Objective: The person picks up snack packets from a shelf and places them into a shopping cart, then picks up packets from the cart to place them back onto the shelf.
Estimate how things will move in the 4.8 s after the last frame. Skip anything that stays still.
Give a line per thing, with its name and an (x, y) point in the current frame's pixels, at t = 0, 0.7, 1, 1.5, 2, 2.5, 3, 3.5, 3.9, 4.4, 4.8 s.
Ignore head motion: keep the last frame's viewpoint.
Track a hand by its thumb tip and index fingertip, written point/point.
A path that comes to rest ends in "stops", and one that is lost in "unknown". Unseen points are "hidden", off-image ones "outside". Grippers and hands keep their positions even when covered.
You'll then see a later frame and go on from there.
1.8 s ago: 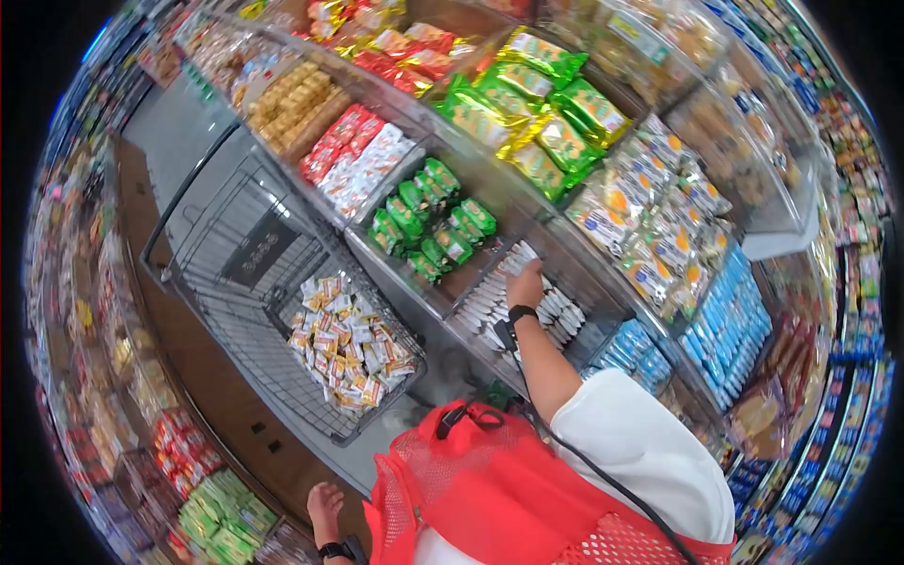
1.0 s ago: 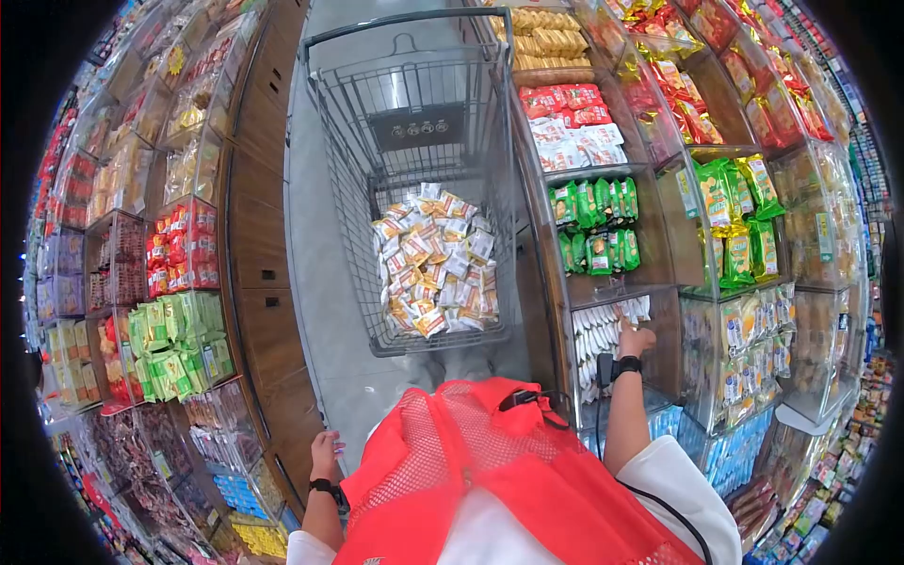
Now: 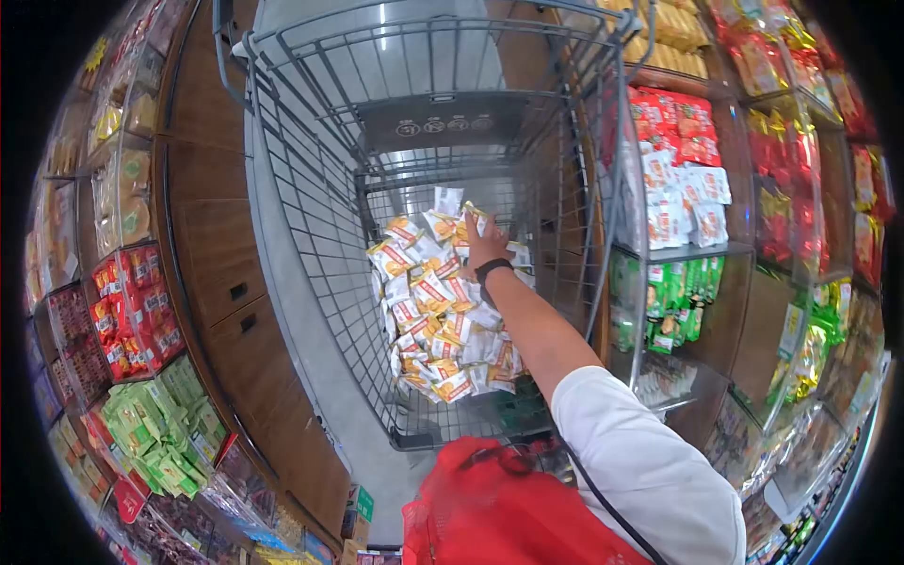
bunch of white and gold snack packets: (477, 234) (498, 262) (504, 410) outside outside outside outside outside outside outside outside
left hand: (398, 543)/(400, 540) (378, 535)/(380, 533) (361, 528)/(378, 501) outside outside outside outside outside outside outside (617, 564)/(639, 544)
right hand: (465, 268)/(469, 213) (492, 269)/(505, 248) (496, 436)/(513, 386) outside outside outside outside outside/(685, 549) outside outside outside

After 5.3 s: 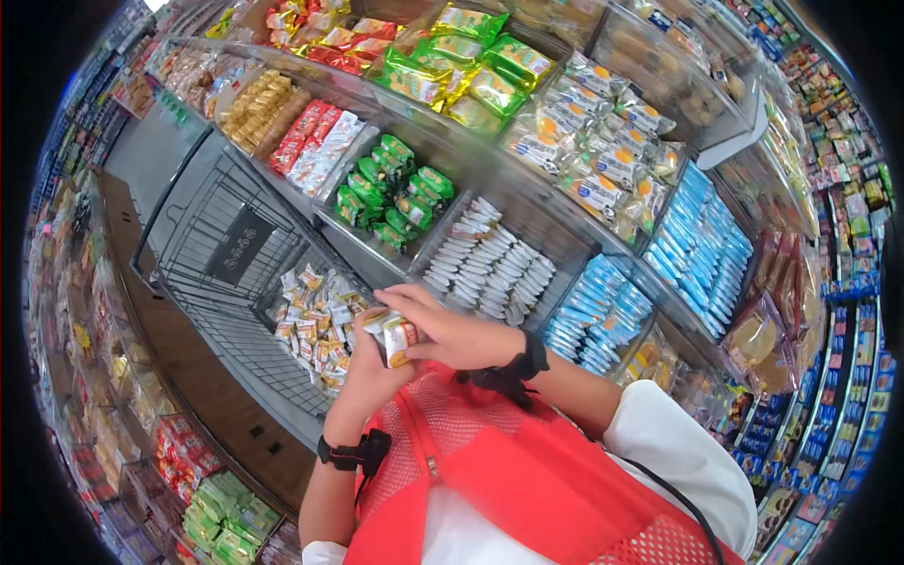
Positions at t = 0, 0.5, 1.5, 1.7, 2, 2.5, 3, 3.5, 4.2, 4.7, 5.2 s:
bunch of white and gold snack packets: (391, 335) (393, 307) (358, 308) (354, 310) (349, 309) (347, 324) (332, 340) (355, 322) (332, 301) (317, 304) (308, 306)
left hand: (416, 364)/(385, 309) (397, 350)/(370, 288) (344, 320)/(319, 289) (351, 323)/(317, 291) (345, 322)/(313, 293) (330, 329)/(312, 303) (321, 349)/(311, 313) (339, 343)/(329, 315) (332, 329)/(304, 302) (318, 330)/(291, 305) (311, 332)/(280, 310)
right hand: (409, 361)/(378, 296) (415, 320)/(397, 276) (407, 334)/(387, 310) (401, 331)/(384, 311) (395, 320)/(375, 298) (395, 347)/(340, 279) (358, 350)/(324, 323) (380, 229)/(385, 202) (390, 313)/(359, 310) (397, 280)/(393, 240) (361, 342)/(327, 289)

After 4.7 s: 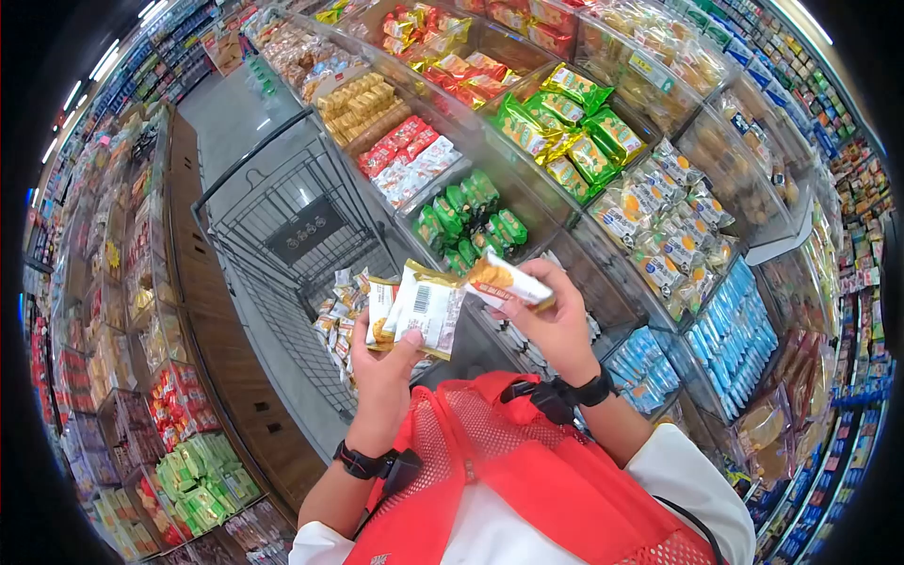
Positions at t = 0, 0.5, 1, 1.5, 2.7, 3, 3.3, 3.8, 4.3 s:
bunch of white and gold snack packets: (422, 308) (415, 310) (432, 309) (465, 313) (390, 414) (444, 356) (462, 288) (486, 283) (535, 267)
left hand: (414, 332)/(387, 302) (411, 331)/(377, 303) (402, 339)/(384, 304) (421, 337)/(420, 306) (404, 419)/(410, 368) (446, 368)/(452, 326) (440, 280)/(466, 290) (468, 278)/(492, 289) (338, 349)/(351, 352)
right hand: (506, 307)/(511, 272) (457, 352)/(449, 298) (467, 320)/(452, 283) (499, 313)/(473, 296) (396, 432)/(412, 374) (444, 378)/(465, 338) (474, 348)/(489, 286) (489, 322)/(490, 271) (514, 293)/(528, 270)

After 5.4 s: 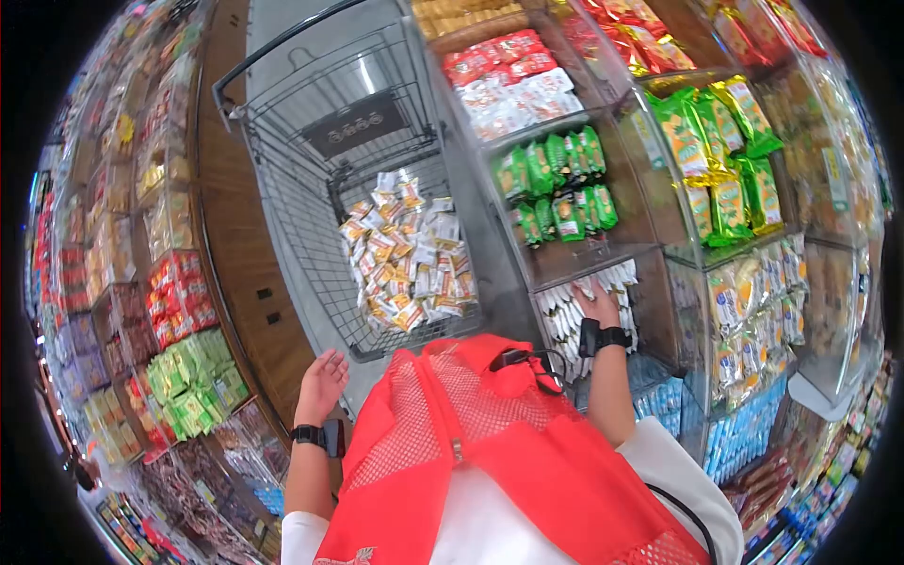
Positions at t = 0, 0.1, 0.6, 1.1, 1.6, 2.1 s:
left hand: (325, 357)/(333, 351) (327, 358)/(336, 355) (319, 350)/(324, 346) (320, 271)/(309, 258) stops
right hand: (593, 279)/(583, 284) (592, 276)/(587, 285) (601, 312)/(604, 316) (410, 292)/(420, 266) (443, 259)/(453, 250) (403, 272)/(409, 255)

